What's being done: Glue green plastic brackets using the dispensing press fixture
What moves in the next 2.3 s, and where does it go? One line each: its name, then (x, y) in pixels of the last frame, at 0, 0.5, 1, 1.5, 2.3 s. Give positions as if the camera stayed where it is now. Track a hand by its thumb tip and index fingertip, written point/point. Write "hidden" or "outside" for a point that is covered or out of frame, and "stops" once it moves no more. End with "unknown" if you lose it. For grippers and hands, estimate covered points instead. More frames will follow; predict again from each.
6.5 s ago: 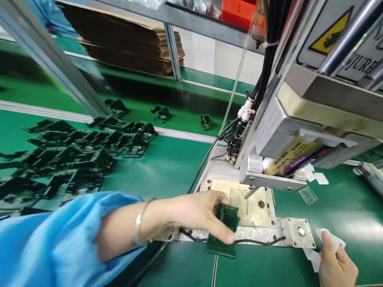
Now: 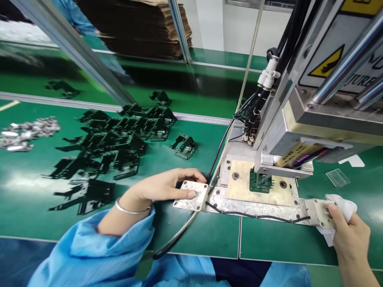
left hand: (195, 195)/(204, 185) (196, 191)/(203, 183) (194, 192)/(204, 184) (196, 193)/(205, 185) (205, 183)/(209, 165)
right hand: (326, 202)/(328, 209) (325, 202)/(325, 205) (325, 202)/(325, 205) (325, 202)/(326, 205) (322, 202)/(322, 203)

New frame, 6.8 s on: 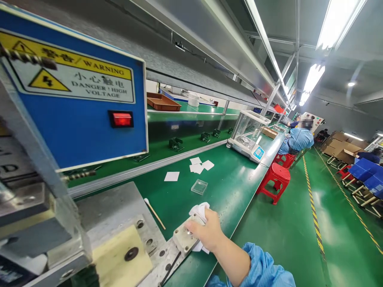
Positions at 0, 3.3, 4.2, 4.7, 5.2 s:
right hand: (186, 224)/(191, 221) (194, 226)/(199, 219) (198, 224)/(206, 219) stops

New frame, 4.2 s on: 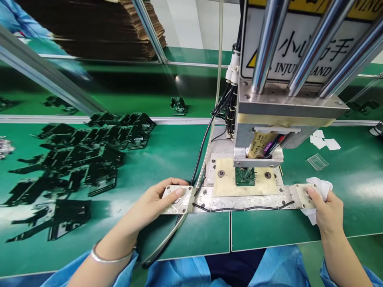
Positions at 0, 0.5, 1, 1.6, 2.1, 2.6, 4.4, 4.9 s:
green plastic bracket: (178, 105) (178, 105) (178, 105) (178, 105) (178, 105) (178, 105) (193, 102) (170, 120)
left hand: (188, 187)/(187, 187) (189, 186)/(186, 187) (190, 184)/(187, 186) (188, 186)/(187, 186) (185, 186)/(184, 185) (185, 188)/(182, 183) (204, 99)/(198, 93) (183, 122)/(180, 115)

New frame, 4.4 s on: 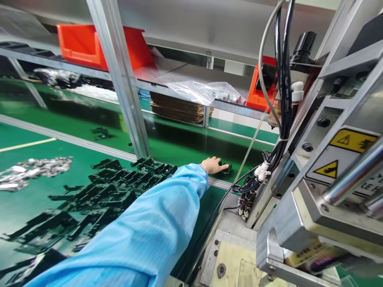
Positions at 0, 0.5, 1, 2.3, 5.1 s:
green plastic bracket: (219, 164) (201, 187) outside (257, 286) (257, 286)
left hand: (228, 164)/(225, 158) (210, 191)/(208, 180) outside/(253, 270) (182, 275)/(181, 274) unknown

